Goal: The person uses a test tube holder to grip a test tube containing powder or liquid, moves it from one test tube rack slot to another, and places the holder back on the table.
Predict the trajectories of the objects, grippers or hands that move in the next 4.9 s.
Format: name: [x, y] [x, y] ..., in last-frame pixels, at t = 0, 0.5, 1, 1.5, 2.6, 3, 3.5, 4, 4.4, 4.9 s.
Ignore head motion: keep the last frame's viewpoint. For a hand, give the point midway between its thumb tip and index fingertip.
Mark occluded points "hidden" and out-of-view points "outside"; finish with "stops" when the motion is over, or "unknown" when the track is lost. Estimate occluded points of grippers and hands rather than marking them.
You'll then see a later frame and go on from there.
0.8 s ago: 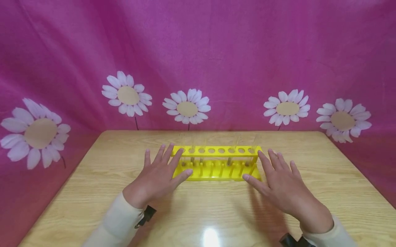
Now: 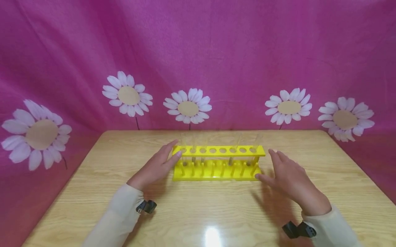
wooden test tube holder: [279, 164] [279, 164] [279, 164] [278, 161] [279, 161] [279, 160] [278, 161] [275, 158] [276, 151] [281, 139]
right hand: [262, 161] [266, 159] [272, 160] [277, 170] [282, 172] [283, 171] [285, 170] [280, 166] [281, 158] [284, 145]

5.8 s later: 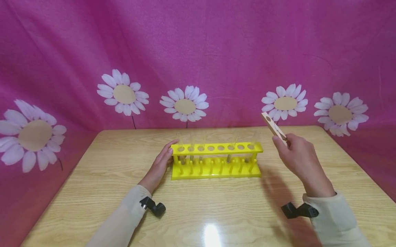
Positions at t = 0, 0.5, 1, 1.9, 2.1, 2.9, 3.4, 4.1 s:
wooden test tube holder: [277, 130] [265, 131] [251, 136] [246, 138] [245, 139] [241, 146] stops
right hand: [276, 141] [266, 145] [253, 152] [247, 154] [247, 155] [246, 160] [244, 162] [242, 160]

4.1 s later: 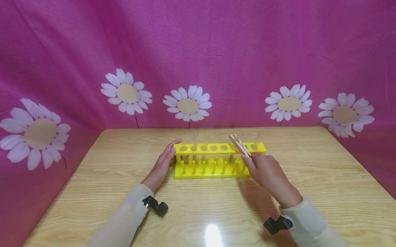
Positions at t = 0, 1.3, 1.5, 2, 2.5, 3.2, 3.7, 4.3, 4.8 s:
wooden test tube holder: [242, 148] [244, 142] [244, 140] [245, 138] [247, 136] [244, 136] [241, 138] [238, 140] [237, 143]
glass test tube with gray powder: [234, 147] [237, 138] [237, 136] [237, 134] [238, 132] [236, 132] [232, 133] [230, 136] [229, 139]
right hand: [245, 160] [247, 157] [247, 156] [247, 154] [249, 153] [247, 153] [244, 154] [242, 156] [241, 158]

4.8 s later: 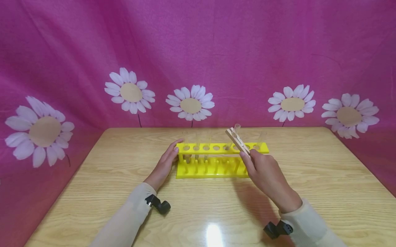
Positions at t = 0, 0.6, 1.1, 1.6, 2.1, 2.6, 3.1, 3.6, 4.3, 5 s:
wooden test tube holder: [239, 143] [238, 146] [236, 148] [235, 149] [235, 149] [235, 148] [235, 146] [238, 142] [241, 139] [248, 136]
glass test tube with gray powder: [231, 139] [229, 145] stops
right hand: [243, 158] [243, 161] [241, 162] [241, 163] [240, 163] [241, 163] [241, 162] [242, 159] [245, 155] [250, 150]

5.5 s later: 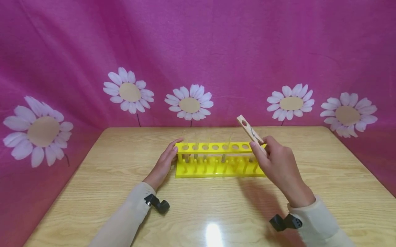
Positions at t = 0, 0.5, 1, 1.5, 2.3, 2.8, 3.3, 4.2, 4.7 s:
wooden test tube holder: [252, 132] [260, 128] [270, 126] [280, 125] [287, 132] [287, 139] [287, 146] [284, 155] [282, 160]
right hand: [254, 145] [263, 137] [273, 135] [282, 132] [288, 139] [287, 147] [288, 155] unknown

